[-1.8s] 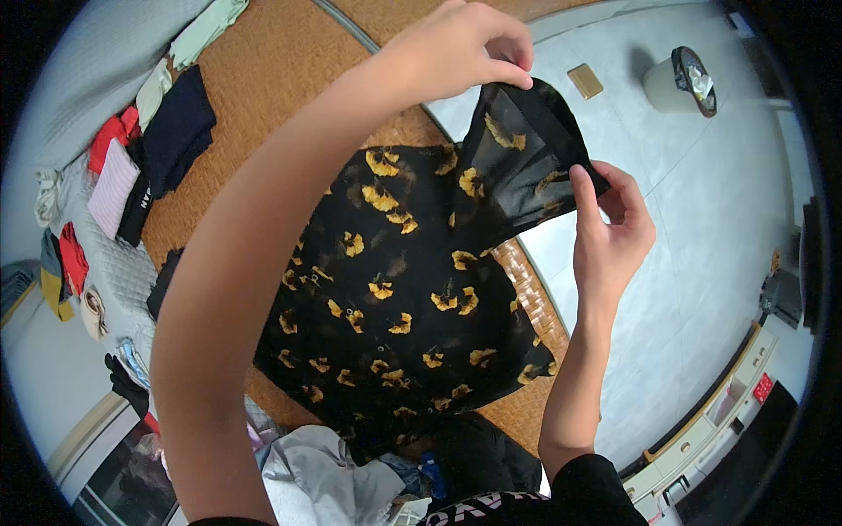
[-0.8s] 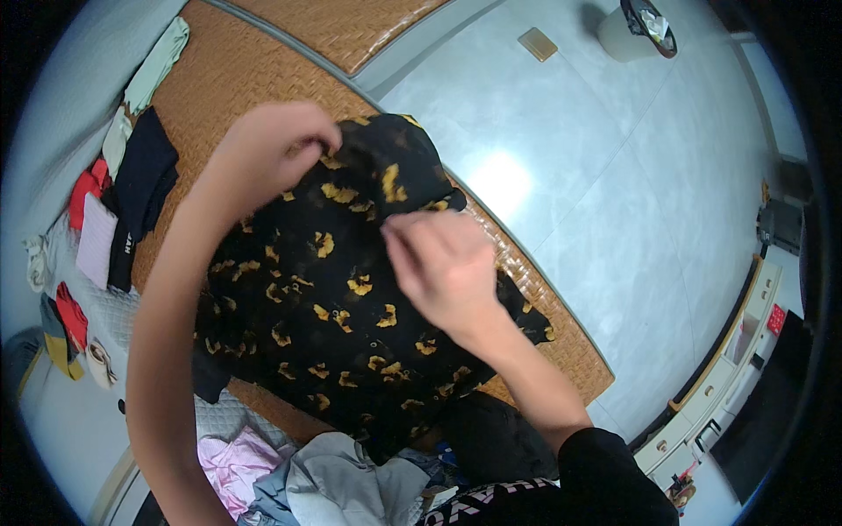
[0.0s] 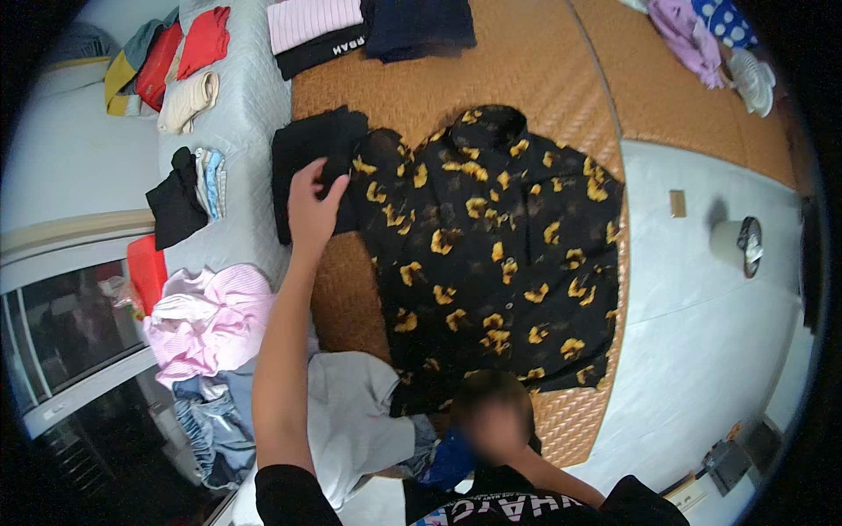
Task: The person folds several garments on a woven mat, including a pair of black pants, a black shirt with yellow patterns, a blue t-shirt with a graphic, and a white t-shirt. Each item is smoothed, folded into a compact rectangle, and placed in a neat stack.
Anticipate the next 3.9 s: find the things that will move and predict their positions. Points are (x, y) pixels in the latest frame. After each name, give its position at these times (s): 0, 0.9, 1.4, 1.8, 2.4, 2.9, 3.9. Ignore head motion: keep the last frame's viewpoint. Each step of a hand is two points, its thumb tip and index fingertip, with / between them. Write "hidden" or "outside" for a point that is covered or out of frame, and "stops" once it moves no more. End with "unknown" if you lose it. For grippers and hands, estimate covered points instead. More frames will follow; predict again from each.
black shirt with yellow leaf pattern: (493, 256) (446, 250) (435, 281) (502, 218) (492, 230) (493, 242) (498, 289)
left hand: (347, 183)/(331, 165) (301, 203)/(303, 201) (305, 222)/(298, 213) (404, 282)/(388, 252) (424, 374)/(425, 371) (448, 369)/(440, 355) (348, 259)/(324, 246)
right hand: (472, 422)/(476, 407) (430, 261)/(440, 267) (385, 219)/(408, 216) (510, 357)/(516, 345) (614, 352)/(617, 346) (573, 361)/(573, 344) (501, 418)/(501, 411)

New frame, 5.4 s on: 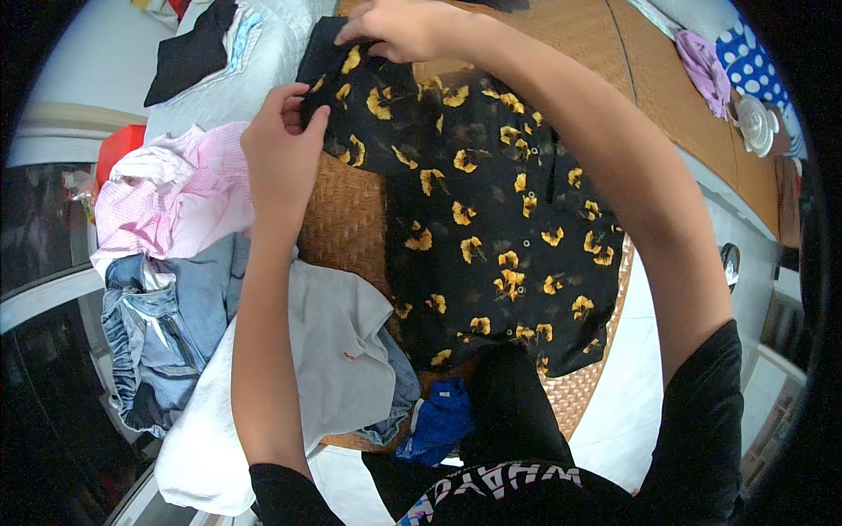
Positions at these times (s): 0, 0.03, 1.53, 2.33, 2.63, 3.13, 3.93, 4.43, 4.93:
black shirt with yellow leaf pattern: (500, 217) (503, 215) (511, 240) (507, 245) (514, 242) (535, 209) (519, 191) (517, 195) (526, 188)
left hand: (326, 107)/(307, 88) (336, 105)/(318, 86) (461, 372)/(471, 362) (384, 327)/(383, 321) (376, 363)/(402, 340) (374, 241)/(393, 221) (469, 222)/(476, 204) (446, 205)/(442, 198) (441, 176)/(446, 168)
right hand: (372, 51)/(352, 43) (384, 52)/(366, 43) (540, 384)/(541, 368) (604, 351)/(614, 330) (599, 369)/(596, 353) (627, 287)/(631, 276) (561, 271)/(552, 253) (577, 242)/(583, 235) (609, 219)/(615, 217)

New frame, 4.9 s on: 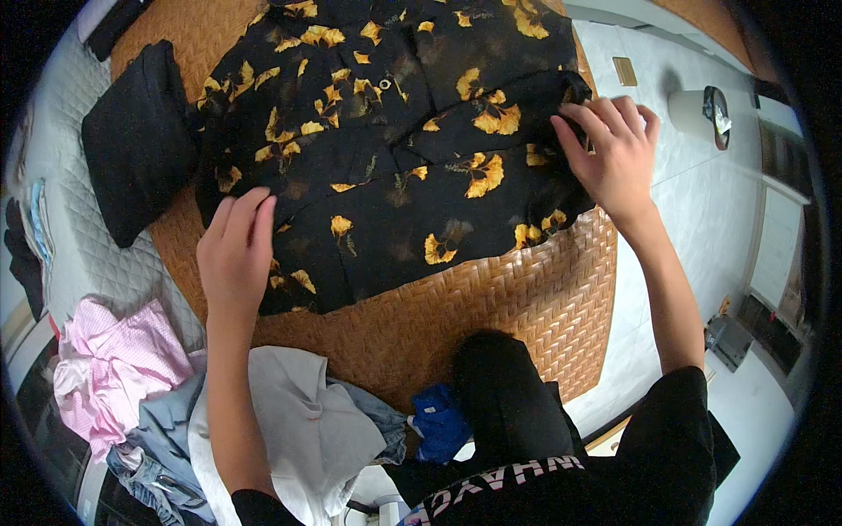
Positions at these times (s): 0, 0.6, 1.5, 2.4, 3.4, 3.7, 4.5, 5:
black shirt with yellow leaf pattern: (395, 151) (398, 147) (398, 162) (390, 158) (386, 135) (393, 121) (375, 97) (386, 96)
left hand: (271, 205)/(271, 192) (333, 57)/(333, 51) (336, 84)/(316, 76) (392, 109)/(380, 91) (327, 64)/(331, 74) (334, 30)/(333, 29) (231, 74)/(230, 58) (238, 153)/(227, 137)
right hand: (558, 130)/(566, 123) (478, 159)/(463, 122) (451, 142)/(458, 136) (412, 113)/(397, 88) (451, 94)/(443, 88) (394, 34)/(400, 24) (443, 1)/outside (529, 38)/(536, 29)

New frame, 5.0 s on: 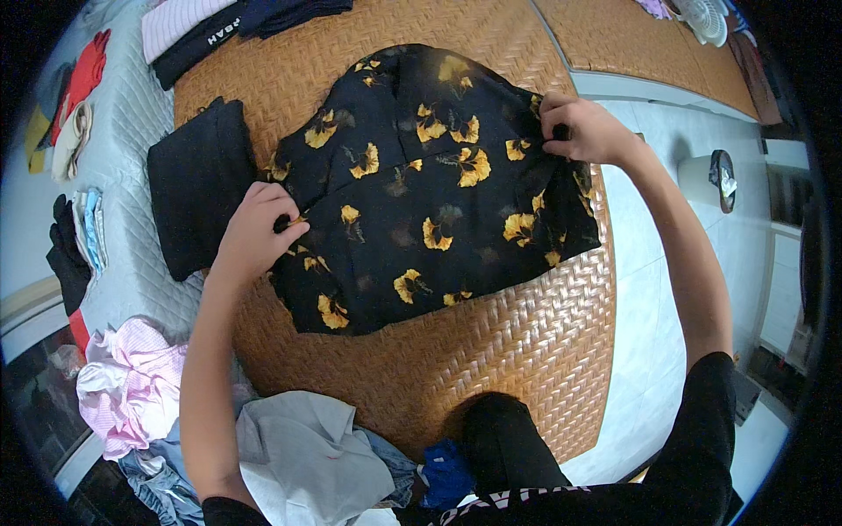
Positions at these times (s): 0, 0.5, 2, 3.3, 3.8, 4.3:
black shirt with yellow leaf pattern: (428, 191) (416, 178) (415, 183) (414, 164) (413, 178) (414, 169)
left hand: (300, 225)/(291, 209) (242, 172)/(221, 185) (329, 261)/(312, 216) (294, 252)/(291, 241) (256, 159)/(250, 147) (241, 148)/(237, 140)
right hand: (550, 144)/(555, 136) (551, 87)/(570, 87) (543, 213)/(536, 171) (562, 154)/(569, 144) (534, 75)/(540, 69) (547, 49)/(550, 51)

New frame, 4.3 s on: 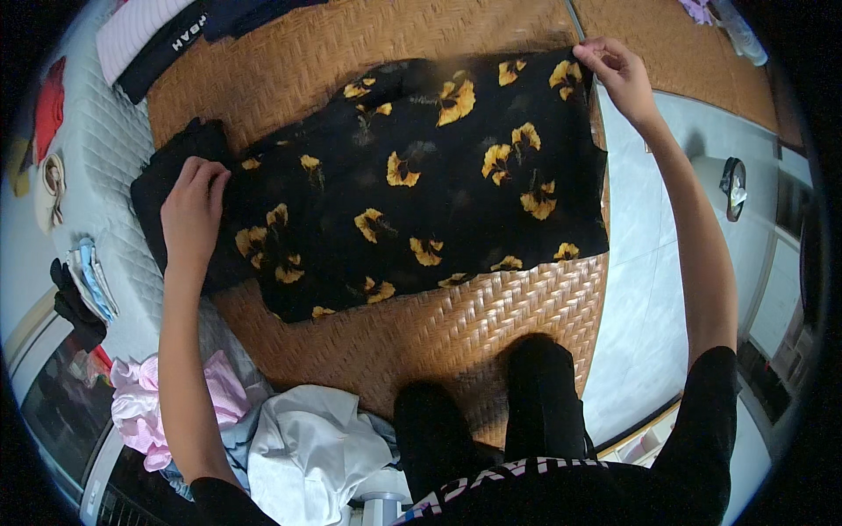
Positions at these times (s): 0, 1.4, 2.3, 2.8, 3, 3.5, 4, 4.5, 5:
black shirt with yellow leaf pattern: (414, 184) (425, 182) (404, 177) (399, 185) (377, 195) (306, 148) (402, 188) (405, 198) (396, 174)
left hand: (228, 176)/(222, 165) (329, 128)/(307, 87) (427, 289)/(402, 276) (434, 268)/(435, 268) (374, 299)/(377, 273) (212, 323)/(235, 282) (320, 272)/(304, 253) (303, 195)/(284, 191) (266, 148)/(246, 150)
right hand: (577, 55)/(579, 55) (471, 99)/(461, 51) (383, 104)/(379, 52) (421, 140)/(424, 110) (404, 120)/(413, 96) (514, 102)/(498, 96) (514, 259)/(527, 217) (379, 146)/(349, 109) (368, 73)/(355, 32)

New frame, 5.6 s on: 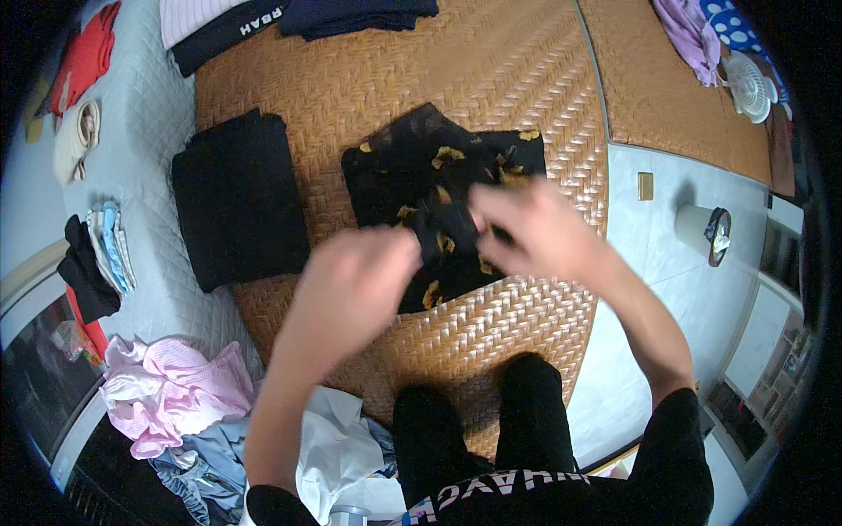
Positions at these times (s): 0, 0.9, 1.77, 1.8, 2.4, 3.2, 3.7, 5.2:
black shirt with yellow leaf pattern: (441, 204) (457, 209) (447, 207) (450, 208) (449, 156) (457, 219) (456, 224) (450, 184)
left hand: (407, 267)/(402, 256) (374, 116)/(366, 104) (383, 167)/(360, 144) (386, 170)/(365, 147) (368, 158)/(338, 114) (435, 343)/(445, 328) (425, 324)/(431, 314) (337, 324)/(356, 293)
right hand: (486, 238)/(486, 223) (483, 114)/(482, 90) (464, 168)/(415, 88) (465, 167)/(417, 96) (526, 131)/(515, 101) (491, 330)/(484, 311) (474, 328)/(464, 305) (595, 264)/(586, 231)

